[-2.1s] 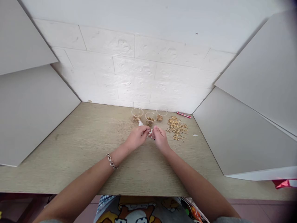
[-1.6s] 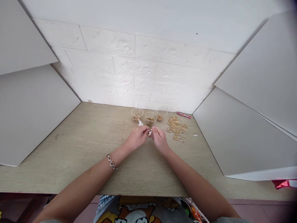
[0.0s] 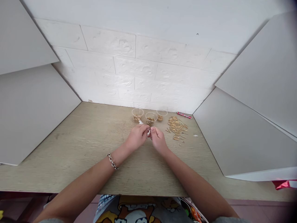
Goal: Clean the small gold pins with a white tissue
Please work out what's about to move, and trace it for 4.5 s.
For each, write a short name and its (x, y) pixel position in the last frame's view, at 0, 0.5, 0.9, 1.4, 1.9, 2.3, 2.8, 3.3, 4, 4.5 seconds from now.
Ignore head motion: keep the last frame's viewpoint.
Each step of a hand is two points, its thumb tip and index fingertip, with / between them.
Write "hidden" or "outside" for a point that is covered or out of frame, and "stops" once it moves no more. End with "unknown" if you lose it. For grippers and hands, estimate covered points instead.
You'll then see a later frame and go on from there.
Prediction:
white tissue: (145, 128) (146, 132) (147, 132) (148, 133) (145, 129) (143, 128) (144, 126) (144, 126) (140, 123) (145, 124)
right hand: (152, 128)/(149, 135) (149, 131)/(148, 133) (149, 132)/(151, 134) (152, 132)/(154, 131) (152, 133)/(151, 131) (149, 131)/(146, 129) (149, 133)/(147, 133) (150, 132)/(149, 133) (148, 130)/(147, 127) (151, 129)/(147, 127)

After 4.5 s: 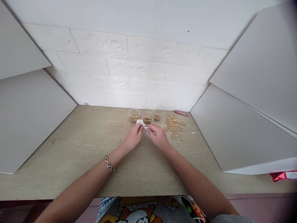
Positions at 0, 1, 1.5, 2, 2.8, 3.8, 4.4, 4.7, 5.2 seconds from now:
left hand: (143, 127)/(143, 131) (144, 130)/(146, 132) (144, 131)/(145, 133) stops
right hand: (148, 129)/(144, 127) (149, 130)/(147, 131) (149, 131)/(148, 134) stops

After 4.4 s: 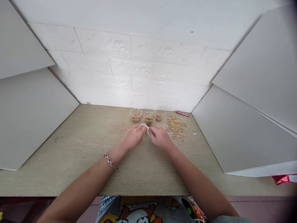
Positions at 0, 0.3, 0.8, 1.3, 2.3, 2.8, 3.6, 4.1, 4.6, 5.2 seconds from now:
white tissue: (146, 127) (146, 128) (147, 129) (147, 129) (147, 129) (148, 136) (148, 132) (147, 131) (146, 130) (147, 136)

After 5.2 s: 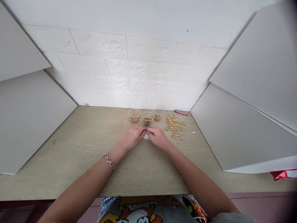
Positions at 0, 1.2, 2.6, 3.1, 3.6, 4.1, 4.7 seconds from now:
white tissue: (146, 136) (147, 133) (147, 133) (147, 133) (147, 133) (147, 131) (145, 129)
left hand: (145, 132)/(144, 133) (146, 130)/(147, 132) (147, 130)/(148, 131) (145, 130)/(147, 130) (146, 130)/(147, 130) (144, 126)/(144, 134) (144, 124)/(145, 134)
right hand: (148, 132)/(144, 134) (148, 130)/(147, 131) (149, 129)/(147, 129) (148, 130)/(148, 130) (150, 128)/(148, 129) (150, 126)/(150, 132) (148, 130)/(146, 132)

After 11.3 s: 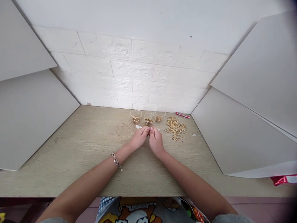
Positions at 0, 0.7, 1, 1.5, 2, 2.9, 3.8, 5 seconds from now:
left hand: (150, 128)/(149, 135) (146, 124)/(145, 134) (143, 123)/(144, 133) (146, 126)/(144, 136) (148, 129)/(148, 136) (155, 140)/(156, 132) (155, 140)/(157, 135) (153, 140)/(156, 135)
right hand: (152, 128)/(150, 135) (151, 127)/(149, 134) (152, 126)/(149, 130) (148, 130)/(146, 130) (149, 130)/(148, 133) (158, 126)/(158, 126) (157, 126)/(156, 126) (156, 126)/(158, 131)

